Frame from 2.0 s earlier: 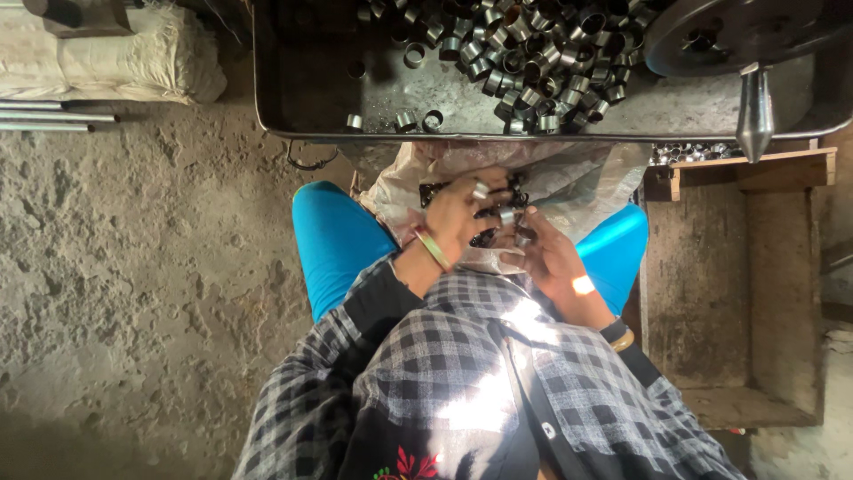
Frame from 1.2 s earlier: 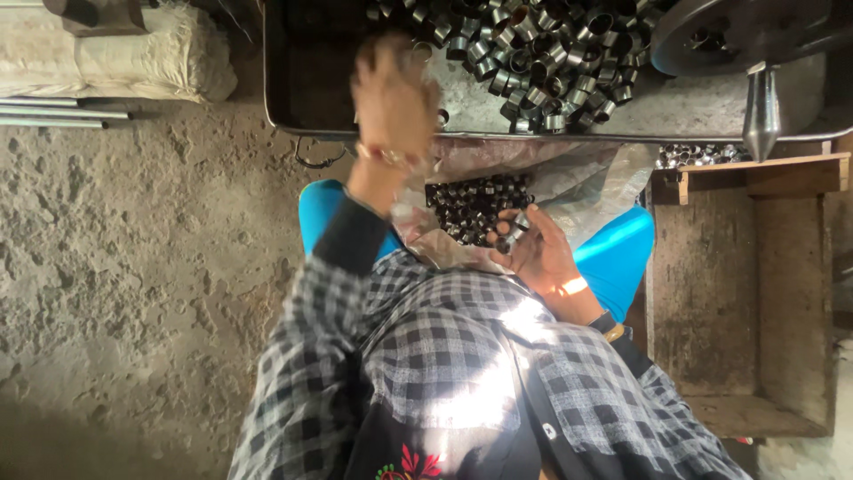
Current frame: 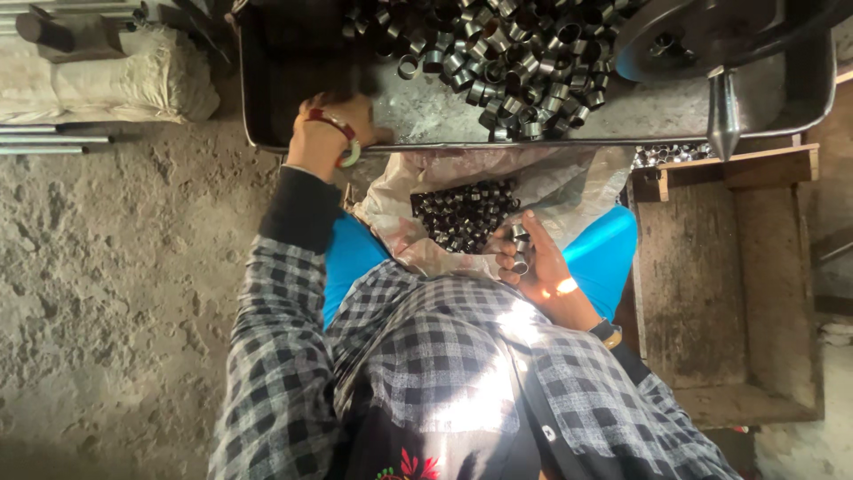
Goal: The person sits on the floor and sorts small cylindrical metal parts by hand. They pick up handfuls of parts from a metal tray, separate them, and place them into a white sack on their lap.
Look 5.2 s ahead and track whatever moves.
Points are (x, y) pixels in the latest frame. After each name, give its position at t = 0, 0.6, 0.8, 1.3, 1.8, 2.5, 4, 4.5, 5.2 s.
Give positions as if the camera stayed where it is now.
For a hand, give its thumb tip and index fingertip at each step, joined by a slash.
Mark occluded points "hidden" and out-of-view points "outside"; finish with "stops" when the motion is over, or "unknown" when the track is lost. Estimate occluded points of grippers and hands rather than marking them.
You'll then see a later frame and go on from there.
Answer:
handful of steel rings: (520, 249) (494, 244) (491, 233) (469, 242) (472, 239) (483, 222) hidden hidden hidden
handful of steel rings: hidden hidden hidden hidden hidden (544, 171) (546, 242) (543, 240) (548, 231)
handful of steel rings: hidden hidden hidden hidden hidden hidden (461, 100) (434, 98) (483, 193)
left hand: (394, 135)/(364, 106) (503, 221)/(476, 216) (497, 201)/(481, 204) (469, 207)/(483, 223) (463, 204)/(479, 221) (464, 175)/(498, 187) (463, 124)/(471, 91) (413, 83)/(436, 64) (454, 163)/(490, 160)
right hand: (531, 212)/(503, 236) (523, 205)/(484, 212) (523, 206)/(489, 205) (573, 91)/(632, 19) (513, 95)/(545, 30) (532, 193)/(521, 139) (567, 212)/(535, 213) (563, 210)/(532, 213) (566, 210)/(546, 200)

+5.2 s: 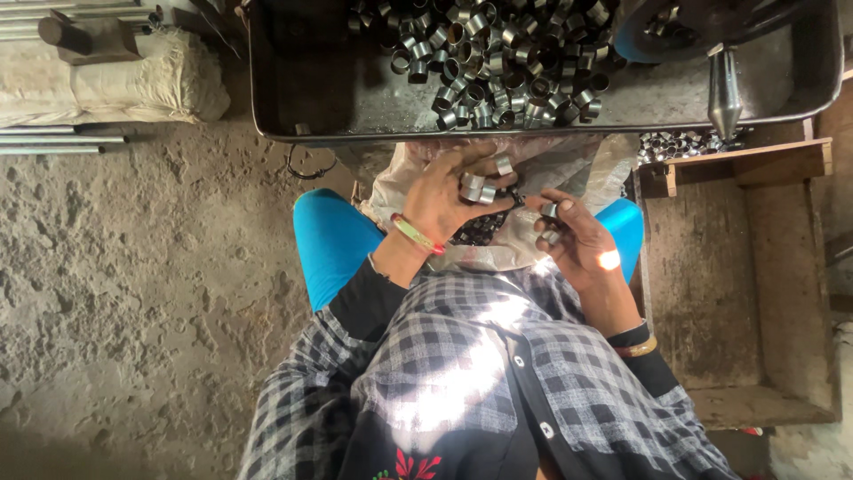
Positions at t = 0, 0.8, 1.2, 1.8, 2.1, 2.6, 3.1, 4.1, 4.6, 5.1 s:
handful of steel rings: (550, 223) (631, 217) hidden hidden hidden hidden hidden hidden hidden hidden
left hand: (455, 153)/(491, 151) (483, 215)/(493, 204) (441, 144)/(446, 138) (351, 72)/(319, 64) (358, 85)/(320, 69) (469, 80)/(464, 84) (490, 73)/(485, 81) (485, 79)/(476, 86) (473, 89)/(464, 99) (475, 96)/(466, 101)
right hand: (568, 201)/(549, 191) (665, 173)/(652, 171) (817, 105)/(821, 105) (811, 39)/(824, 28) (778, 44)/(797, 25) outside outside outside (701, 44)/(710, 36) (619, 62)/(634, 41)

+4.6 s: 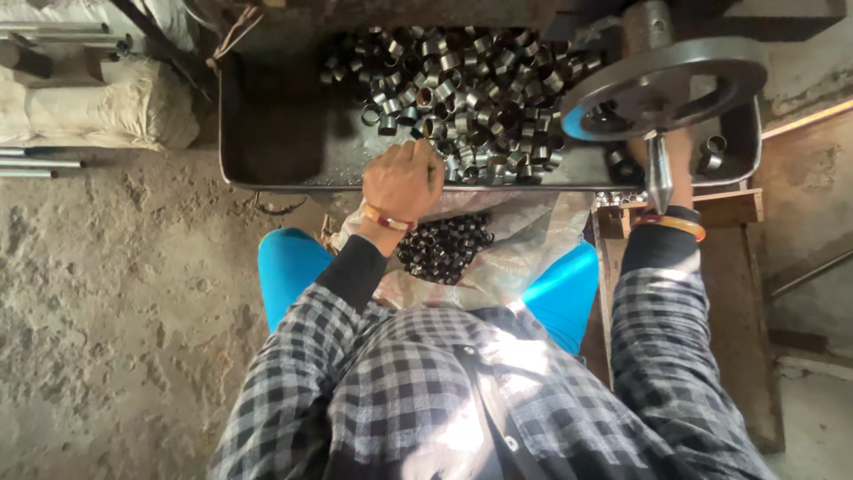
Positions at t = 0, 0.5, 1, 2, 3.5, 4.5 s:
handful of steel rings: hidden hidden (572, 165) (525, 213) (539, 251) (519, 245)
handful of steel rings: hidden hidden hidden hidden (365, 151) (448, 250)
left hand: (432, 154)/(424, 162) (434, 159)/(426, 164) (432, 178)/(444, 171) (468, 249)/(473, 233) (357, 144)/(361, 118) (431, 225)/(460, 222)
right hand: (632, 116)/(639, 110) (564, 128)/(576, 111) (602, 120)/(573, 117) (543, 188)/(522, 187) (552, 232)/(527, 219) (526, 234)/(518, 222)

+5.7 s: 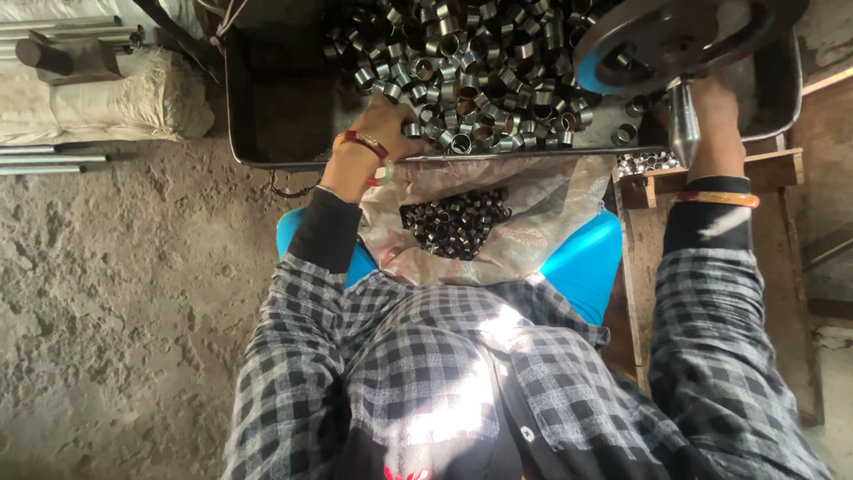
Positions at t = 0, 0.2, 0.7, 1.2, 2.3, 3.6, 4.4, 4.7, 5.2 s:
handful of steel rings: hidden hidden hidden (597, 108) (558, 151) (550, 189) hidden hidden hidden
handful of steel rings: hidden hidden hidden hidden hidden hidden hidden (599, 101) (614, 92)
left hand: (425, 153)/(414, 117) (403, 144)/(407, 120) (396, 113)/(397, 96) (423, 136)/(418, 119) (462, 221)/(473, 205) (458, 218)/(462, 195) (434, 136)/(433, 105) (386, 78)/(399, 69) (361, 84)/(389, 89)
right hand: (688, 87)/(706, 70) (698, 77)/(728, 60) (715, 69)/(751, 64) (581, 131)/(606, 84) (584, 149)/(583, 137) (544, 189)/(544, 173) (589, 131)/(592, 85) (588, 116)/(596, 90) (601, 105)/(616, 76)

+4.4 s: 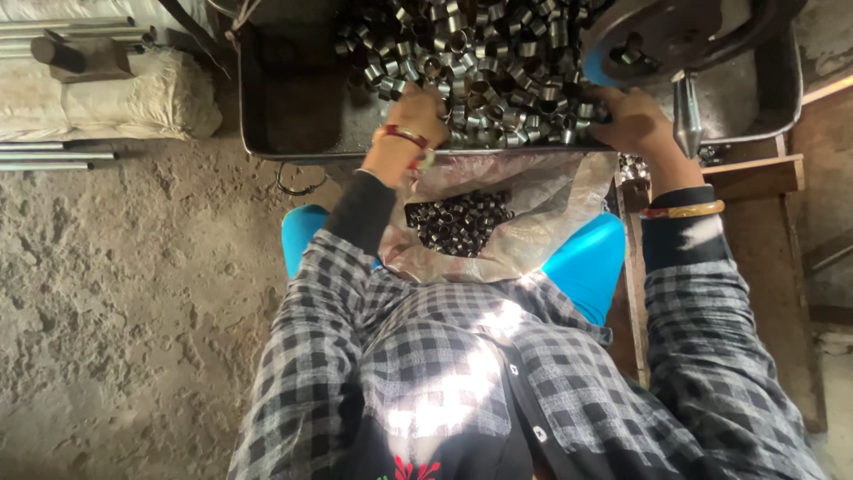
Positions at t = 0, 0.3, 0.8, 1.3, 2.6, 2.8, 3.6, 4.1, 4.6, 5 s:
handful of steel rings: hidden (402, 90) (395, 101) (420, 122) (458, 225) (451, 228) (461, 238) (446, 228) (458, 221) (453, 223)
handful of steel rings: hidden (597, 104) (612, 97) (612, 102) (517, 211) (514, 216) hidden hidden hidden hidden
left hand: (436, 137)/(435, 107) (390, 78)/(404, 70) (367, 83)/(394, 88) (394, 105)/(422, 105) (444, 214)/(465, 208) (439, 210)/(457, 209) (465, 219)/(480, 214) (440, 216)/(447, 205) (446, 203)/(468, 191) (442, 206)/(460, 200)
right hand: (588, 133)/(591, 90) (587, 119)/(595, 94) (599, 108)/(614, 80) (600, 106)/(615, 73) (519, 223)/(509, 196) (514, 222)/(506, 199) (505, 189)/(508, 168) (539, 134)/(568, 76) (544, 139)/(544, 119) (488, 176)/(484, 181)

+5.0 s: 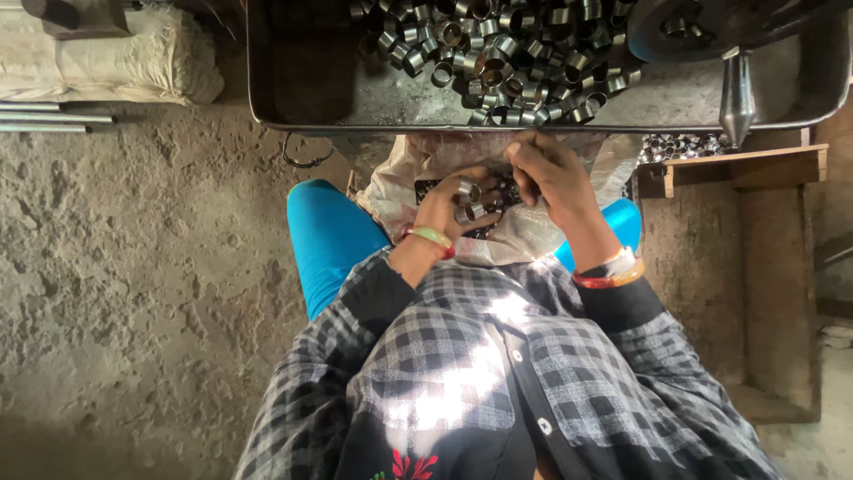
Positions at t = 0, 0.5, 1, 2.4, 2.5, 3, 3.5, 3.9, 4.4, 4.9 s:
handful of steel rings: (471, 200) (475, 217) hidden hidden hidden hidden hidden hidden hidden hidden
handful of steel rings: hidden hidden (538, 196) (529, 228) (530, 226) (539, 234) (537, 233) (542, 231) (520, 243) (525, 238)
handful of steel rings: hidden hidden hidden (452, 119) (463, 149) (471, 182) hidden hidden hidden hidden
handful of steel rings: hidden hidden hidden hidden hidden hidden hidden hidden (464, 85) (491, 136)
left hand: (461, 181)/(479, 176) (475, 203)/(482, 198) (471, 184)/(479, 170) (441, 125)/(455, 98) (446, 158)/(460, 129) (450, 184)/(480, 159) (476, 195)/(476, 195) (500, 102)/(480, 63) (478, 96)/(468, 67) (474, 133)/(499, 101)
right hand: (514, 152)/(509, 157) (474, 218)/(471, 188) (526, 193)/(533, 173) (537, 200)/(516, 204) (533, 200)/(514, 197) (541, 207)/(523, 206) (538, 207)/(522, 206) (542, 204)/(527, 203) (516, 218)/(501, 218) (521, 213)/(505, 215)

